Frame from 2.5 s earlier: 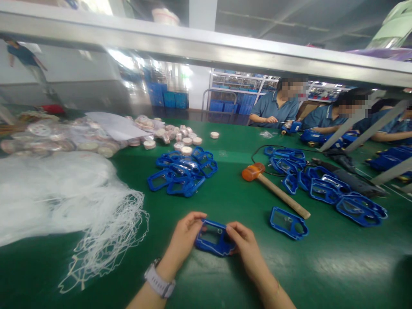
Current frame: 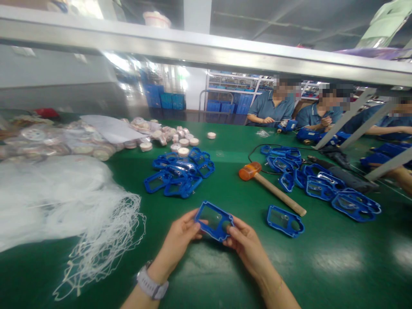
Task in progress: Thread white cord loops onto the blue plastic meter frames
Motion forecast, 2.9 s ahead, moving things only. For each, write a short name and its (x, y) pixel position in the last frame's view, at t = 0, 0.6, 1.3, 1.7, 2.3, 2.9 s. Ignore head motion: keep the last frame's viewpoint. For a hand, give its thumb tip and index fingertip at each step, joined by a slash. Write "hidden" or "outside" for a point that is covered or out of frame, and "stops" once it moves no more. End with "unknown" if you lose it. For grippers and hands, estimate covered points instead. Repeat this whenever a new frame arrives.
blue plastic meter frame: (214, 221) (211, 217) (208, 215) (207, 216) (210, 218) (210, 219)
white cord loop: (214, 221) (211, 216) (208, 214) (207, 215) (210, 217) (210, 218)
left hand: (202, 221)/(200, 208) (203, 220)/(196, 204) (209, 229)/(186, 204) (209, 230)/(185, 203) (208, 233)/(189, 204) (199, 220)/(195, 203)
right hand: (229, 228)/(225, 215) (228, 227)/(226, 212) (223, 227)/(223, 212) (219, 230)/(221, 214) (217, 233)/(223, 217) (219, 234)/(222, 219)

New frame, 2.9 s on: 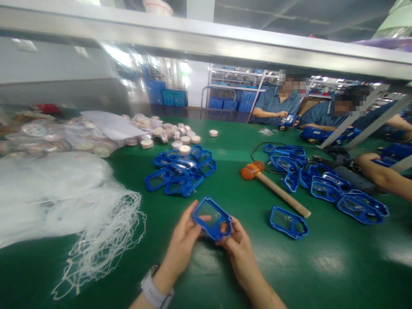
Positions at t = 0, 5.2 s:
blue plastic meter frame: (212, 220) (287, 204)
left hand: (200, 221)/(196, 203) (174, 243)/(181, 239)
right hand: (220, 235)/(224, 219) (220, 306)/(206, 283)

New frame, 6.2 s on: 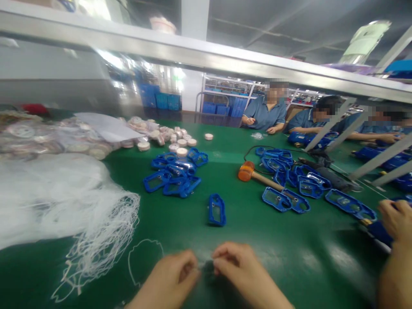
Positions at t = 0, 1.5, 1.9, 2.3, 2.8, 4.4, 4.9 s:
white cord loop: (205, 268) (207, 265) (208, 266) (221, 258) (230, 238) hidden (206, 223)
left hand: (197, 267)/(195, 276) (187, 262)/(188, 265) (195, 248)/(196, 256) (212, 271)/(218, 260) (214, 233)/(218, 240) unknown
right hand: (214, 260)/(210, 263) (222, 271)/(214, 264) (215, 253)/(206, 233) (217, 246)/(213, 253) (236, 227)/(235, 230) (217, 244)/(210, 243) (221, 215)/(222, 218)

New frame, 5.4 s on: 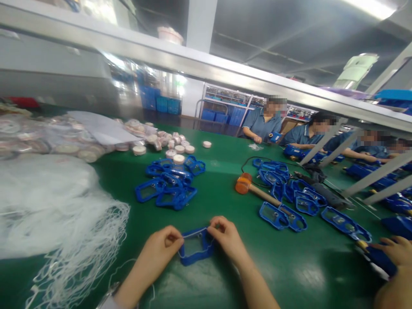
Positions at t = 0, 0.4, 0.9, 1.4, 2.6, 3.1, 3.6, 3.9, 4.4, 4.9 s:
blue plastic meter frame: (196, 245) (195, 245) (194, 247) (196, 247) (205, 236) (204, 230) (198, 224) (195, 223) stops
white cord loop: (195, 240) (194, 242) (193, 244) (191, 244) (195, 233) (193, 227) (192, 223) stops
left hand: (183, 239)/(181, 242) (186, 235)/(180, 238) (184, 229)/(178, 236) (185, 230)/(179, 235) unknown
right hand: (209, 228)/(212, 231) (208, 230)/(213, 233) (207, 233)/(210, 234) (209, 237)/(201, 233) (211, 230)/(208, 233) (214, 235)/(207, 228) (214, 230)/(209, 215) (211, 232)/(210, 214) (208, 233)/(208, 214) (210, 231)/(210, 214)

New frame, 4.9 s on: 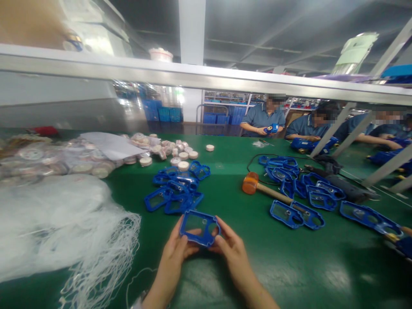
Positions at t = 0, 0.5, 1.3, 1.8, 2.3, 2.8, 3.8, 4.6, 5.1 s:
blue plastic meter frame: (200, 228) (198, 230) (199, 231) (200, 228) (202, 229) (203, 235) (287, 231) stops
blue plastic meter frame: hidden hidden hidden hidden (192, 203) (192, 203) (203, 217) (203, 261) (202, 265)
white cord loop: (140, 282) (140, 282) (140, 282) (140, 282) (140, 282) (140, 282) hidden (139, 292) outside
left hand: (190, 231)/(183, 217) (196, 237)/(179, 218) (202, 242)/(179, 218) (195, 237)/(182, 217) (187, 230)/(188, 220) (189, 238)/(193, 230) (195, 222)/(205, 216) outside outside
right hand: (217, 235)/(216, 218) (211, 242)/(212, 218) (203, 247)/(215, 217) (205, 244)/(216, 216) (217, 235)/(216, 218) (221, 230)/(216, 223) (307, 233)/(312, 227) (207, 277)/(200, 263) outside

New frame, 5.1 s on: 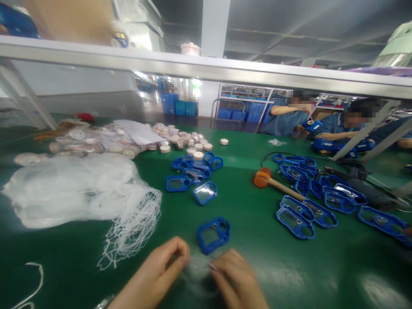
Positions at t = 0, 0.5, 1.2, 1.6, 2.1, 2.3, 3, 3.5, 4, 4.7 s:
blue plastic meter frame: (213, 234) (213, 234) (213, 234) (213, 234) (214, 234) (214, 233) (209, 230) (206, 226) stops
white cord loop: (198, 276) (189, 291) (209, 266) (214, 234) (213, 230) (214, 228) (208, 224) (207, 218) stops
left hand: (188, 255)/(183, 265) (172, 264)/(175, 264) (193, 261)/(198, 265) (203, 235)/(204, 240) (202, 228)/(199, 233) (201, 228)/(197, 232) (201, 211)/(201, 215) (198, 207)/(203, 206) (198, 207)/(194, 213) (199, 208)/(202, 211)
right hand: (214, 272)/(208, 275) (213, 279)/(206, 272) (226, 256)/(225, 262) (230, 220)/(229, 227) (224, 214)/(223, 219) (224, 216)/(224, 220) (218, 218)/(213, 222) stops

